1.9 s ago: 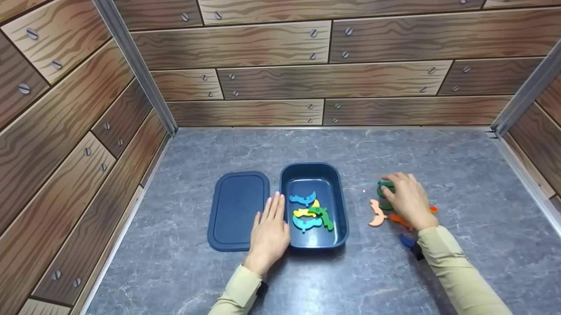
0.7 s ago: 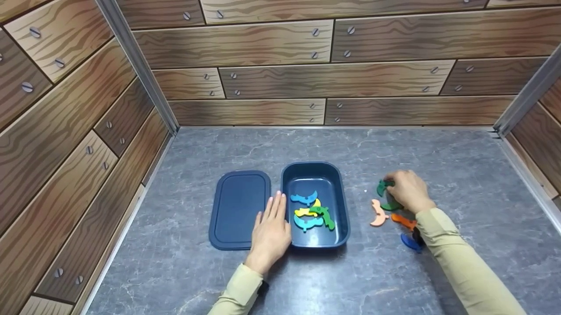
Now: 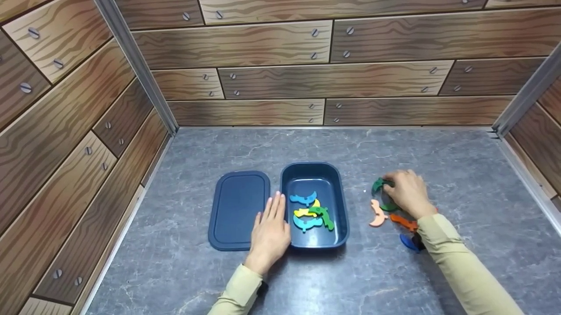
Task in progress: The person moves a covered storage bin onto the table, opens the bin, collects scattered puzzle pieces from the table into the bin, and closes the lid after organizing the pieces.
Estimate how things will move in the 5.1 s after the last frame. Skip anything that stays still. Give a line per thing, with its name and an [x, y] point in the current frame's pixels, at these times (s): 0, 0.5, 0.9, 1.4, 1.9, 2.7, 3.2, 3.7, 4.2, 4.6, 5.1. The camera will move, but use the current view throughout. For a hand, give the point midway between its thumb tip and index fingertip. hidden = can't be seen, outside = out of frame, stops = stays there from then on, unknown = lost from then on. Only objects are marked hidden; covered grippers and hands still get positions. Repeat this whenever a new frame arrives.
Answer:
dark teal-green curved puzzle piece: [380, 182] [374, 180] [368, 177] [358, 174] [343, 174] [319, 179] [309, 203] stops
right hand: [388, 186] [381, 185] [374, 181] [365, 179] [349, 179] [327, 182] [319, 185] [332, 188] [354, 188] [369, 191] [378, 205]

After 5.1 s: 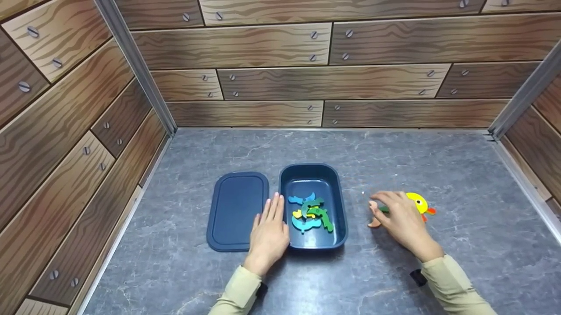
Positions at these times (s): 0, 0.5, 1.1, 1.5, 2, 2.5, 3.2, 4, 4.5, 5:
peach curved puzzle piece: [375, 218] [375, 216] [370, 219] [369, 219] [367, 217] [365, 209] [358, 198] [336, 192] [325, 188] [313, 191]
right hand: [376, 206] [378, 224] [375, 222] [372, 221] [372, 220] [369, 211] [360, 201] [342, 197] [331, 193] [320, 195]

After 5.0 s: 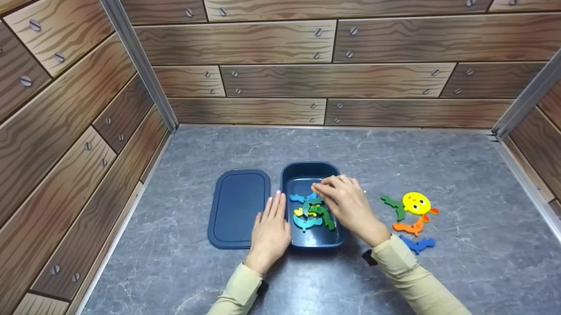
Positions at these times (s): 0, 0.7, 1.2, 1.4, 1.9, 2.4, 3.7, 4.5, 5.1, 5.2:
peach curved puzzle piece: [316, 189] [317, 203] stops
green curved puzzle piece: [395, 206] [395, 206] [395, 206] [395, 206] [395, 206] [395, 206] [393, 202] [390, 201] [387, 198] [385, 197]
right hand: [322, 193] [317, 194] [336, 194] [345, 193] [367, 194] [384, 195] [392, 204] [389, 203] [383, 199] [381, 199]

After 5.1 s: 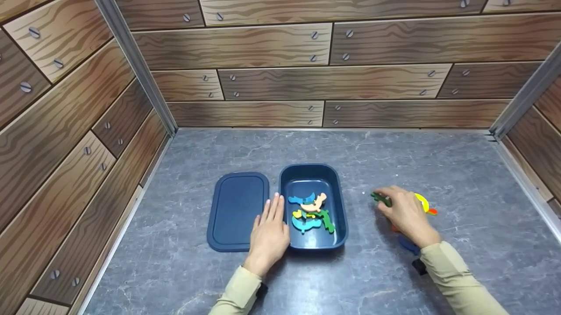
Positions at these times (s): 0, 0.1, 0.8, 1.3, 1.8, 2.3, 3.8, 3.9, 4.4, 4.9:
green curved puzzle piece: [382, 199] [381, 198] [374, 193] [366, 190] [359, 187] [353, 185] [319, 187] [317, 187] [310, 189] [313, 237]
right hand: [381, 200] [379, 200] [372, 195] [364, 191] [358, 189] [351, 186] [319, 189] [317, 189] stops

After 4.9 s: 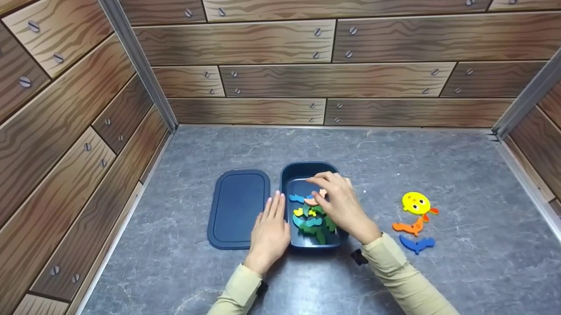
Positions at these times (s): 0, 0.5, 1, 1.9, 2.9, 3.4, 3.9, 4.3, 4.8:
dark blue curved puzzle piece: [417, 245] [417, 245] [417, 245] [417, 245] [417, 245] [412, 244] [414, 240] [415, 235] [411, 225]
right hand: [316, 190] [330, 192] [349, 197] [385, 211] [405, 230] [411, 243] [412, 239] [411, 235] [406, 224]

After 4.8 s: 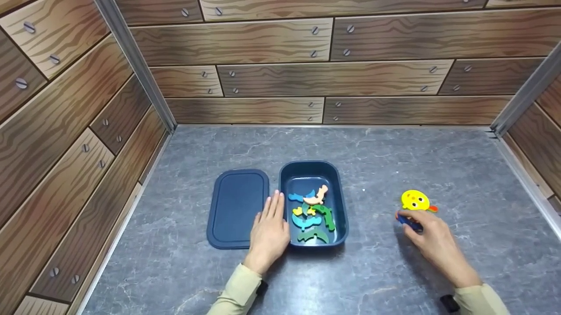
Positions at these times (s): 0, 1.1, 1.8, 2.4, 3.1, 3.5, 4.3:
dark blue curved puzzle piece: [409, 223] [377, 203] [355, 193] [337, 185] [320, 182] [314, 185] [317, 195]
right hand: [406, 222] [375, 205] [355, 196] [338, 189] [322, 188] [317, 190] [343, 188]

